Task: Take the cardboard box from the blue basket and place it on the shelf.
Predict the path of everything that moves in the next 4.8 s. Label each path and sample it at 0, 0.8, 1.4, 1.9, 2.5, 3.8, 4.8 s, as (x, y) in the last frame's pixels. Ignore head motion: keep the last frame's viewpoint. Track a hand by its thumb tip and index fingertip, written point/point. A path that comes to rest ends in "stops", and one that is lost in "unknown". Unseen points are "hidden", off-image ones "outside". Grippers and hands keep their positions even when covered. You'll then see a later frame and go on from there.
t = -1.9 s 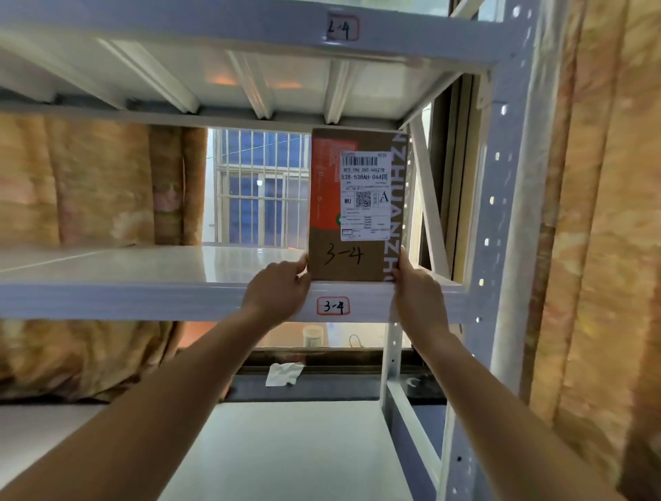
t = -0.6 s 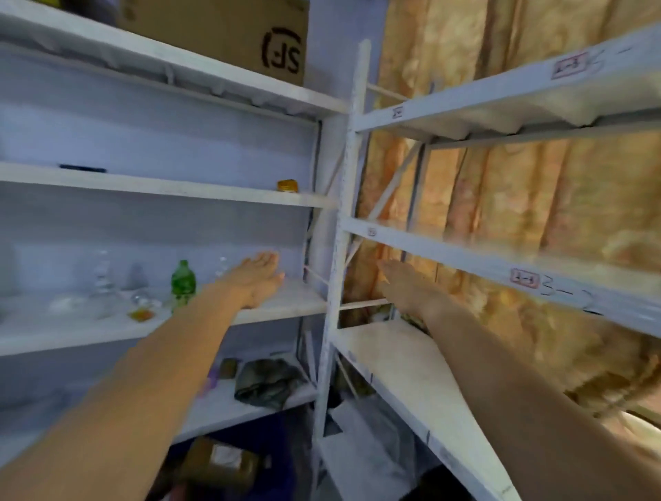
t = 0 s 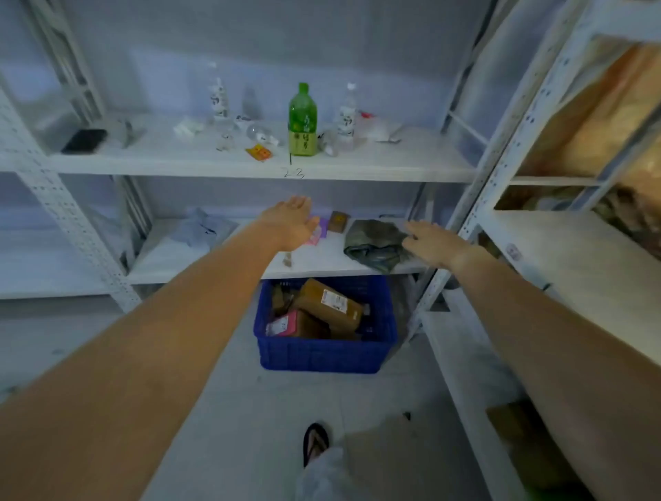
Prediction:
long cardboard box marked 4-4: (328, 305) (328, 305) (327, 303) (350, 289) (436, 122) hidden hidden
left hand: (315, 217)/(307, 194) (310, 286)/(302, 272) (315, 292)/(302, 291) (331, 292)/(324, 287) (410, 156)/(402, 135) unknown
right hand: (402, 236)/(406, 218) (326, 303)/(333, 306) (320, 313)/(319, 325) (330, 290)/(338, 303) (428, 156)/(445, 145) unknown

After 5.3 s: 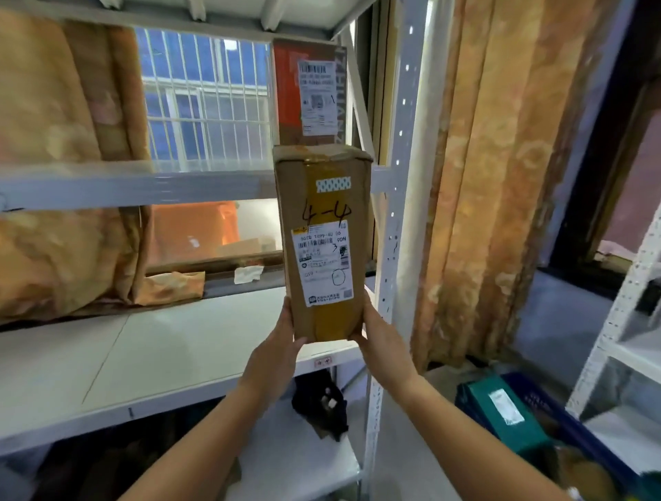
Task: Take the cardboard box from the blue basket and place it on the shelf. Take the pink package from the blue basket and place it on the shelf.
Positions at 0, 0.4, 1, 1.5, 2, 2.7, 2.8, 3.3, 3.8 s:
long cardboard box marked 4-4: (323, 245) (346, 256) (320, 275) (326, 283) (328, 284) hidden hidden hidden hidden
left hand: (309, 334)/(293, 288) (318, 336)/(313, 291) (312, 343)/(312, 309) (315, 338)/(307, 315) (286, 357)/(277, 333) unknown
right hand: (343, 316)/(355, 279) (357, 320)/(364, 284) (353, 326)/(345, 299) (344, 339)/(341, 313) (363, 359)/(366, 336) outside unknown

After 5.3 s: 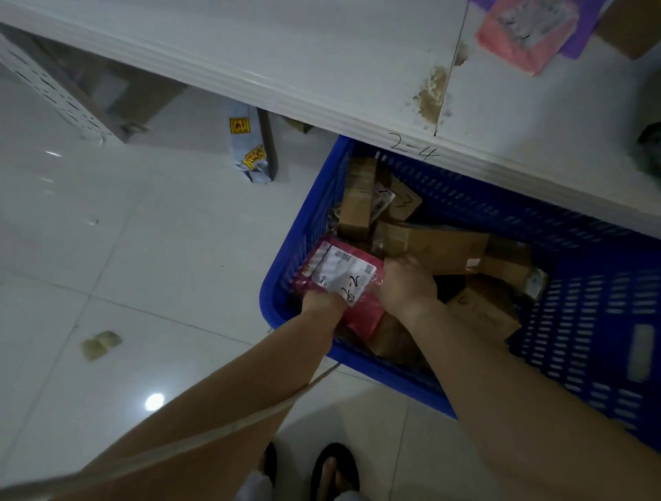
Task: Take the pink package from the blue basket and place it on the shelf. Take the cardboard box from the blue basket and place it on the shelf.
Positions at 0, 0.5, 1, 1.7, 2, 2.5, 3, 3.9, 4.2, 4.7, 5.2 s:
pink bubble mailer marked 2-2: (344, 282) (611, 104) hidden hidden hidden hidden hidden hidden hidden hidden hidden
left hand: (342, 303)/(334, 301) (465, 140)/(455, 66) unknown
right hand: (373, 276)/(380, 269) outside unknown

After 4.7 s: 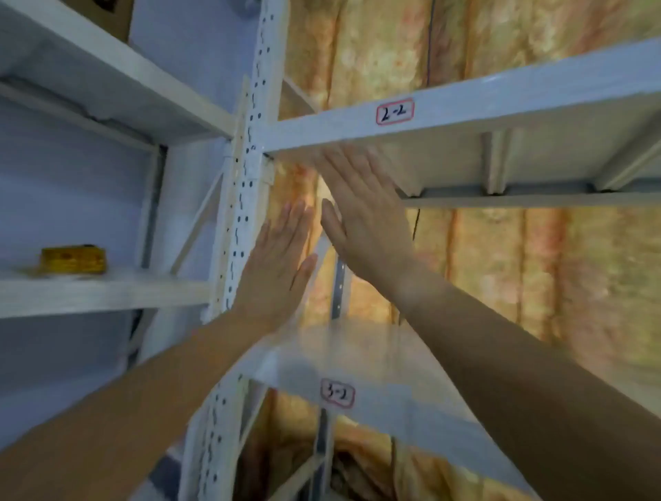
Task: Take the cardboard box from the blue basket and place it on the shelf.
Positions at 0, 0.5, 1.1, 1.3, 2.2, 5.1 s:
left hand: (312, 253)/(305, 209) outside unknown
right hand: (327, 196)/(323, 156) outside unknown

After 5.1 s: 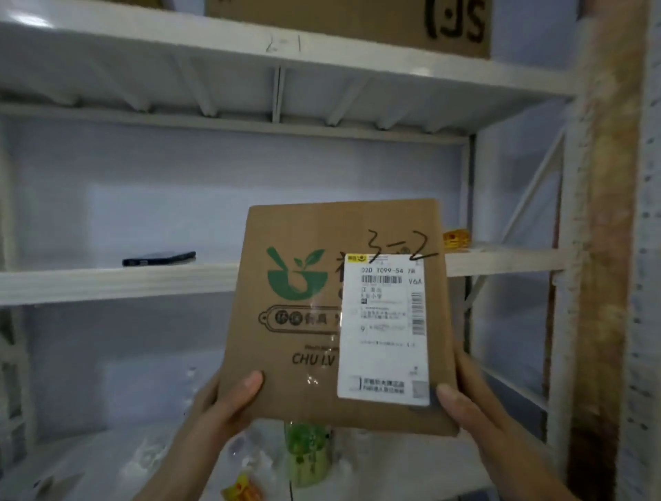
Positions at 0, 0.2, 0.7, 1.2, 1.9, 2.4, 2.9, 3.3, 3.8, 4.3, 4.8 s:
cardboard box with green logo marked 3-2: (341, 315) (346, 254) (479, 182) outside outside outside outside outside outside hidden hidden
left hand: (265, 403)/(268, 359) (270, 327)/(263, 289) (404, 264)/(388, 231) outside outside outside outside outside (557, 380)/(522, 337) outside outside
right hand: (438, 383)/(447, 318) (427, 319)/(427, 282) (596, 271)/(636, 206) outside outside outside outside outside outside outside outside

